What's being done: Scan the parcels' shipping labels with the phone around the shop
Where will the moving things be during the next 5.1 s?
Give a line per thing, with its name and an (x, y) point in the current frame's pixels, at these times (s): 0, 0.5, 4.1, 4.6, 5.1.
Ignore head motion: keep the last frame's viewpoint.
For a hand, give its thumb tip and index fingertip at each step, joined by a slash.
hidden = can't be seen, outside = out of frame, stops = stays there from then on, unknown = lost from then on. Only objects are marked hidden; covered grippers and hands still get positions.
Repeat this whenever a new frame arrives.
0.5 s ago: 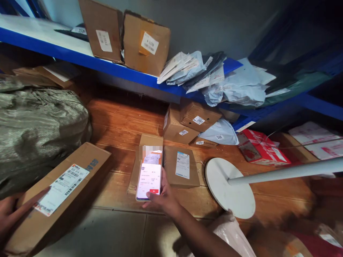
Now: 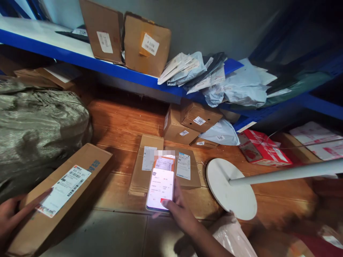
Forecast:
smartphone: (161, 184) (170, 186) hidden hidden hidden
right hand: (161, 200)/(169, 169) (169, 201)/(175, 173) unknown

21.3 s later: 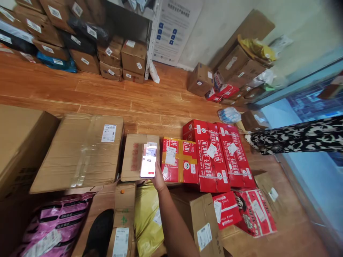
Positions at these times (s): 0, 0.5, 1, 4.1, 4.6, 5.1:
smartphone: (149, 160) (151, 160) (153, 170) (89, 157) (95, 248) (87, 199)
right hand: (155, 161)/(153, 155) (156, 161)/(155, 156) (152, 184)/(158, 162) (79, 174)/(100, 149) outside/(124, 219) (73, 214)/(104, 187)

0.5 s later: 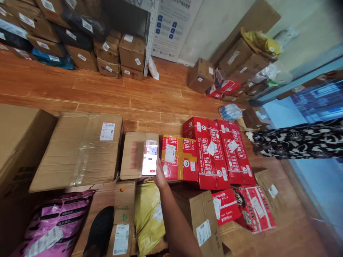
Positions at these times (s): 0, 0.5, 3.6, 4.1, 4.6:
smartphone: (150, 158) (151, 169) (85, 156) (93, 247) (84, 198)
right hand: (155, 160)/(153, 154) (150, 183)/(156, 161) (74, 174)/(97, 148) outside/(122, 218) (69, 214)/(102, 186)

